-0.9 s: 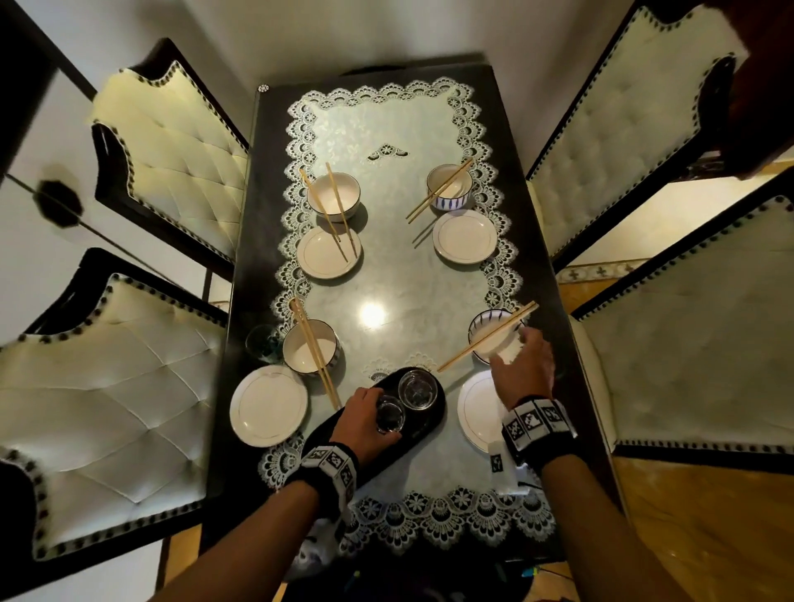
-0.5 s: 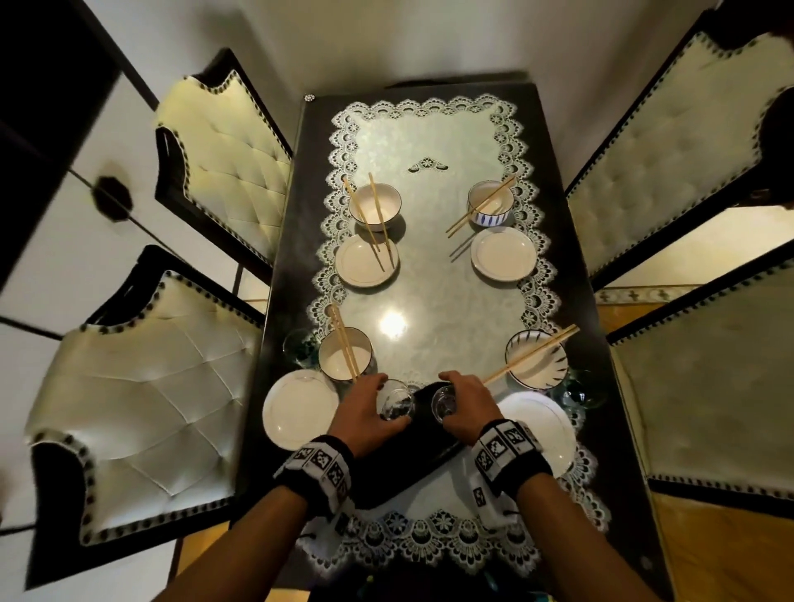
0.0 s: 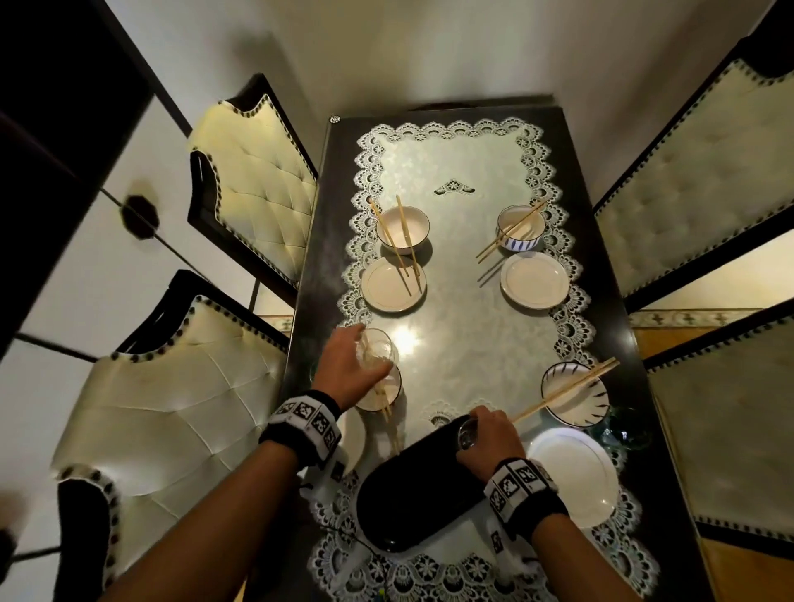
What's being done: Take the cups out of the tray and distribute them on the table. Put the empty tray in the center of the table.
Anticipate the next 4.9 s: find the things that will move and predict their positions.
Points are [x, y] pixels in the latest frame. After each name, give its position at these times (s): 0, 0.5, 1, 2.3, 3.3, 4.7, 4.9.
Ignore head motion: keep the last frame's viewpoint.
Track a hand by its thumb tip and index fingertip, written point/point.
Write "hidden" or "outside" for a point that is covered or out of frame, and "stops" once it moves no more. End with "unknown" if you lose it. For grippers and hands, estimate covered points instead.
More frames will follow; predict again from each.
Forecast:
clear glass cup: [373, 350] [375, 301] [359, 312] [333, 399] stops
clear glass cup: [470, 433] [505, 375] [564, 360] [702, 473] [770, 465] [626, 334] [626, 334]
black oval tray: [424, 485] [424, 485] [424, 485] [424, 485] [424, 485] outside outside
left hand: [391, 364]/[363, 325] [390, 315]/[365, 286] [368, 325]/[346, 298] [399, 573]/[383, 524] outside/[510, 571] [449, 527]/[439, 500] [445, 533]/[430, 508]
right hand: [461, 452]/[469, 420] [482, 386]/[516, 360] [537, 370]/[574, 344] [624, 424]/[676, 397] [682, 400]/[731, 390] [511, 556]/[525, 559] [512, 582]/[527, 589]

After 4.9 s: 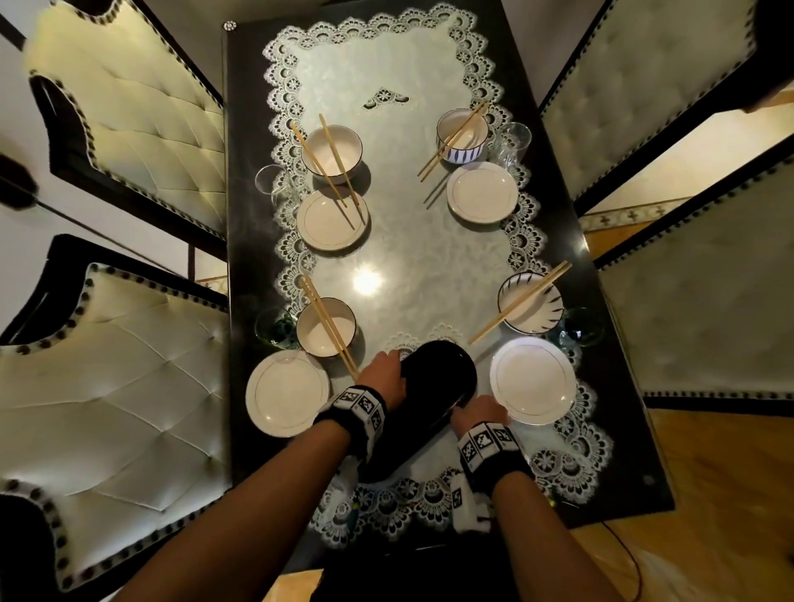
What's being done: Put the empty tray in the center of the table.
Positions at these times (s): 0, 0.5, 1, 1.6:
black oval tray: [416, 407] outside hidden hidden
left hand: [404, 375]/[395, 362] [374, 356]/[365, 349] [246, 356]/[235, 295] [64, 464]/[51, 326]
right hand: [454, 409]/[467, 417] [451, 368]/[463, 351] [377, 363]/[390, 269] [322, 345]/outside

